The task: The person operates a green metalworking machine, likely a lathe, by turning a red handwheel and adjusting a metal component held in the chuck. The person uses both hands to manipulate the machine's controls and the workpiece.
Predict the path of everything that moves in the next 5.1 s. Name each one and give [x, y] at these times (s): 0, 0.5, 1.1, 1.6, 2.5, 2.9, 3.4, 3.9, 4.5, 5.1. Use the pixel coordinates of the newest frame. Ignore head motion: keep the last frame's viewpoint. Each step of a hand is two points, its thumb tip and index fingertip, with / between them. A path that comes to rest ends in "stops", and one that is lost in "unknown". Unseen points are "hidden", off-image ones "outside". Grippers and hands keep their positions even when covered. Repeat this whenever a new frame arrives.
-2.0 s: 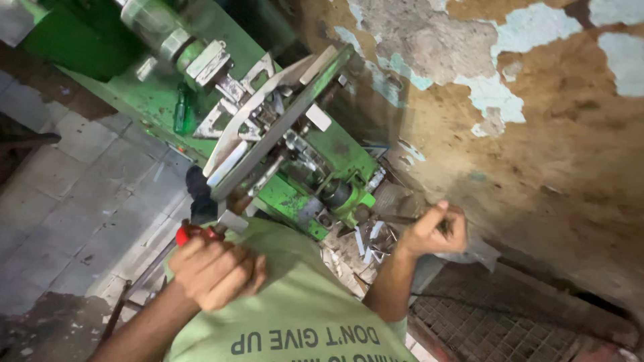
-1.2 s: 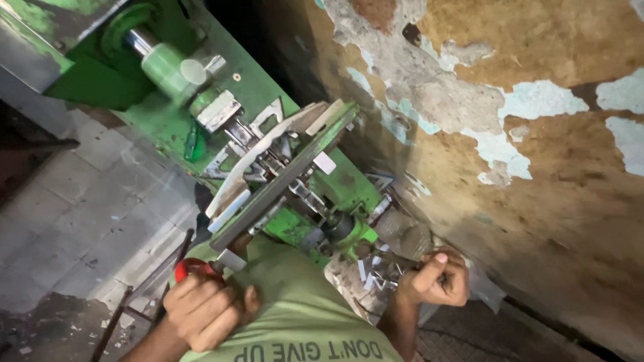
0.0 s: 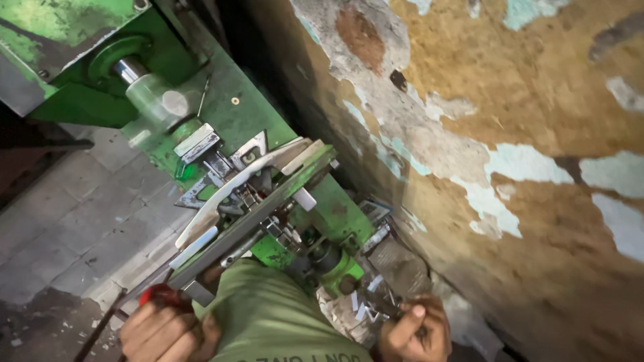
red handwheel: [164, 300] [169, 301] [165, 299] [165, 291] [150, 288] [152, 282] [178, 257] [178, 257] [178, 257] [144, 306]
metal lever handle: [382, 305] [390, 306] [375, 296] [373, 282] [366, 282] [367, 276] [365, 283] [366, 287] [365, 283] [372, 279]
left hand: [206, 302]/[194, 324] [202, 306]/[204, 327] [194, 311]/[168, 335] [189, 325]/[161, 344] [176, 323]/[142, 338] [183, 319]/[151, 334] [166, 219]/[167, 217] [224, 243]/[226, 240] [192, 222]/[196, 216] [176, 310]/[153, 303]
right hand: [425, 304]/[414, 309] [425, 305]/[417, 310] [415, 287]/[406, 296] [417, 274]/[404, 287] [423, 278]/[407, 292] [426, 277]/[408, 292] [418, 281]/[402, 294] [418, 286]/[402, 299] [418, 280]/[401, 294] [419, 272]/[406, 283]

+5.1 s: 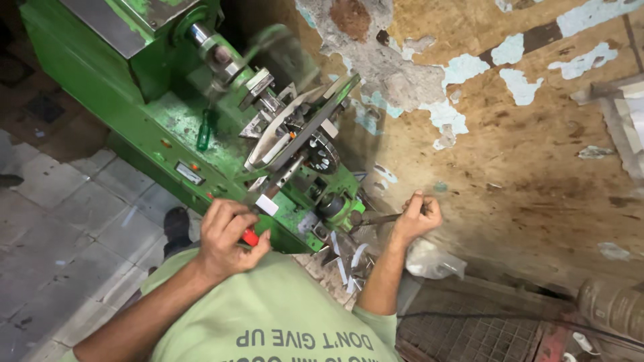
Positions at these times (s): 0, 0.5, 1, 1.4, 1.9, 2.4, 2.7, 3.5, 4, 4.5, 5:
red handwheel: [240, 231] [245, 217] stops
metal lever handle: [385, 218] [393, 215] [403, 212] [403, 212] [403, 212] [403, 212] [403, 212] [403, 212] [348, 260] [374, 233] [387, 228]
black slotted stator disc: [320, 154] [320, 154] [320, 154] [320, 154] [320, 154] [320, 154] [320, 154] [320, 154] [327, 151] [312, 137] [309, 135]
left hand: [267, 230]/[254, 218] [248, 205]/[238, 187] [247, 157]/[253, 129] [248, 141]/[262, 110] [308, 84]/[306, 61] [317, 66]/[326, 40] [333, 268]/[332, 249] [327, 221]/[294, 179] [351, 158]/[285, 133] [344, 147]/[289, 122] [342, 148]/[291, 120]
right hand: [420, 192]/[414, 204] [397, 213]/[419, 213] [333, 210]/[346, 204] [352, 178]/[364, 169] [315, 133]/[316, 113] [314, 132]/[320, 109] [314, 128]/[323, 112] [345, 238]/[343, 222] [304, 309]/[308, 298] [380, 250]/[378, 253] [411, 213]/[409, 211]

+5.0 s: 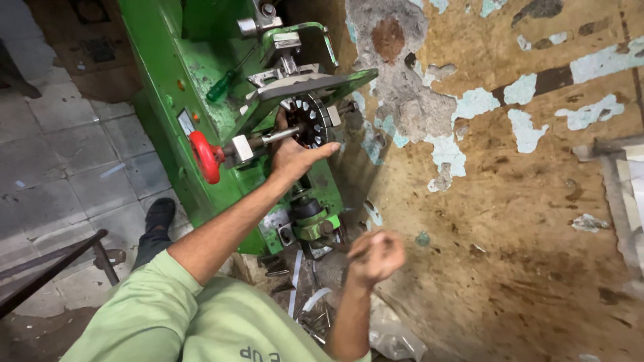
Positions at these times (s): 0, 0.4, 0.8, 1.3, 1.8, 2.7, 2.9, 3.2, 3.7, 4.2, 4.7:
red handwheel: [205, 157] [205, 157] [205, 157] [205, 157] [205, 157] [218, 172] [227, 173] [230, 160] [236, 136] [237, 158] [236, 166]
metal lever handle: [350, 248] [359, 232] [364, 225] [364, 225] [364, 225] [368, 245] [366, 242] [365, 234] [368, 231] [372, 244] [372, 244]
black slotted stator disc: [307, 122] [302, 122] [321, 135] [316, 134] [307, 139] [325, 130] stops
left hand: [334, 147]/[296, 105] [316, 178]/[270, 130] [197, 163]/[201, 152] [175, 104]/[163, 82] [163, 100]/[160, 82] [237, 179]/[224, 141] [244, 186]/[237, 152] [262, 190]/[266, 176] [273, 163]/[270, 160] [277, 173]/[271, 172] [280, 183]/[272, 183]
right hand: [379, 236]/[378, 235] [403, 209]/[406, 208] [330, 134]/[315, 122] [324, 132]/[311, 118] [319, 140]/[303, 126] [404, 230]/[405, 230] [415, 234]/[403, 231] [415, 229]/[401, 228] [410, 228]/[395, 230] [415, 231]/[427, 234] [425, 318]/[503, 301]

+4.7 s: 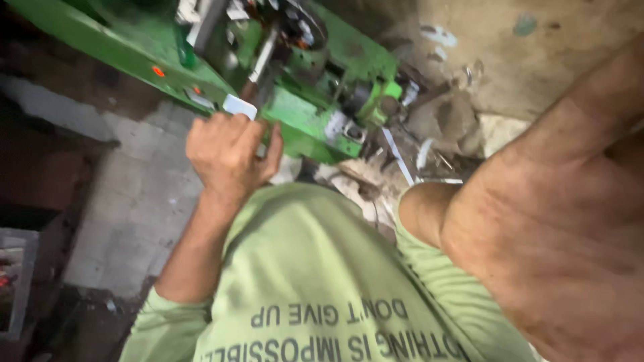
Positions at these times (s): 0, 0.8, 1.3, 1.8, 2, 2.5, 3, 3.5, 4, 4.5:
red handwheel: [225, 136] [205, 133] [190, 168] [205, 139] [202, 140] [187, 129] [192, 128] [189, 125] stops
metal lever handle: [435, 93] [435, 93] [435, 93] [435, 93] [435, 93] [422, 90] [429, 93] stops
left hand: [276, 118]/[266, 126] [261, 124]/[248, 126] [243, 141]/[227, 155] [261, 122]/[247, 138] [262, 120]/[246, 136] [245, 118]/[236, 127] [248, 126]/[242, 134] stops
right hand: [511, 180]/outside [565, 155]/outside [452, 199]/[562, 96] [485, 30]/outside [449, 29]/[470, 9] [491, 32]/[469, 41] [497, 41]/[474, 54] stops

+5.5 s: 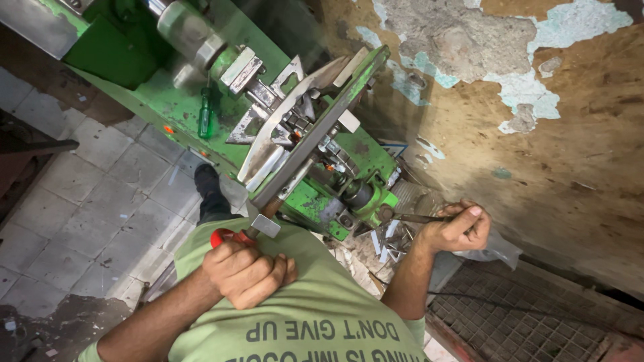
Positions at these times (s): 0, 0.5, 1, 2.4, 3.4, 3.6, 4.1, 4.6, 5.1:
red handwheel: [233, 241] [234, 241] [234, 241] [234, 239] [232, 241] [232, 238] [231, 234] [255, 241] [255, 241]
metal lever handle: [421, 218] [420, 219] [419, 220] [420, 219] [419, 218] [420, 218] [417, 209] [433, 211] [433, 211]
left hand: [282, 250]/[279, 258] [283, 249]/[280, 257] [282, 250]/[279, 256] [283, 248]/[279, 257] [280, 250]/[276, 260] [281, 250]/[276, 257] [284, 243]/[273, 253] [235, 206]/[226, 208] [235, 195]/[246, 171]
right hand: [479, 207]/[463, 204] [478, 209]/[462, 204] [476, 208]/[462, 205] [476, 210]/[460, 206] [478, 210]/[463, 206] [480, 210]/[464, 206] [476, 197]/[460, 193] [374, 236]/[393, 232] [319, 192]/[300, 153]

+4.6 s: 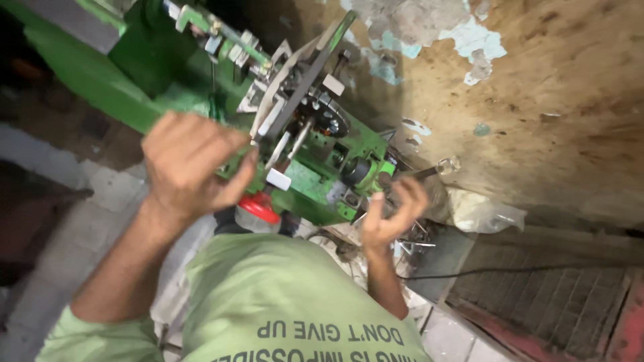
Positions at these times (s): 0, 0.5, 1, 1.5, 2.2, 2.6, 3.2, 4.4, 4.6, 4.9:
metal lever handle: [423, 174] [423, 174] [423, 174] [423, 174] [423, 174] [384, 215] [379, 228] [413, 197] [416, 184] [409, 185]
black slotted stator disc: [323, 114] [323, 114] [323, 114] [323, 114] [323, 114] [323, 114] [336, 119] [323, 119] [318, 113] [309, 109]
bent green winding arm: hidden [202, 79] [201, 88] [224, 124] stops
left hand: [255, 141]/[247, 140] [250, 157]/[257, 135] [236, 188]/[265, 154] [298, 211]/[306, 182] [339, 162]/[314, 138] [336, 155]/[315, 138] [370, 144]/[294, 124] [357, 123]/[319, 109] [353, 120]/[312, 107] [345, 175]/[315, 147]
right hand: [378, 192]/[394, 185] [322, 168]/[299, 141] [307, 166]/[289, 133] [305, 165]/[295, 148] [488, 152]/[487, 150] [367, 266]/[368, 258] [360, 280]/[357, 266] [434, 183]/[434, 187] [447, 143]/[444, 149] [439, 145]/[446, 136]

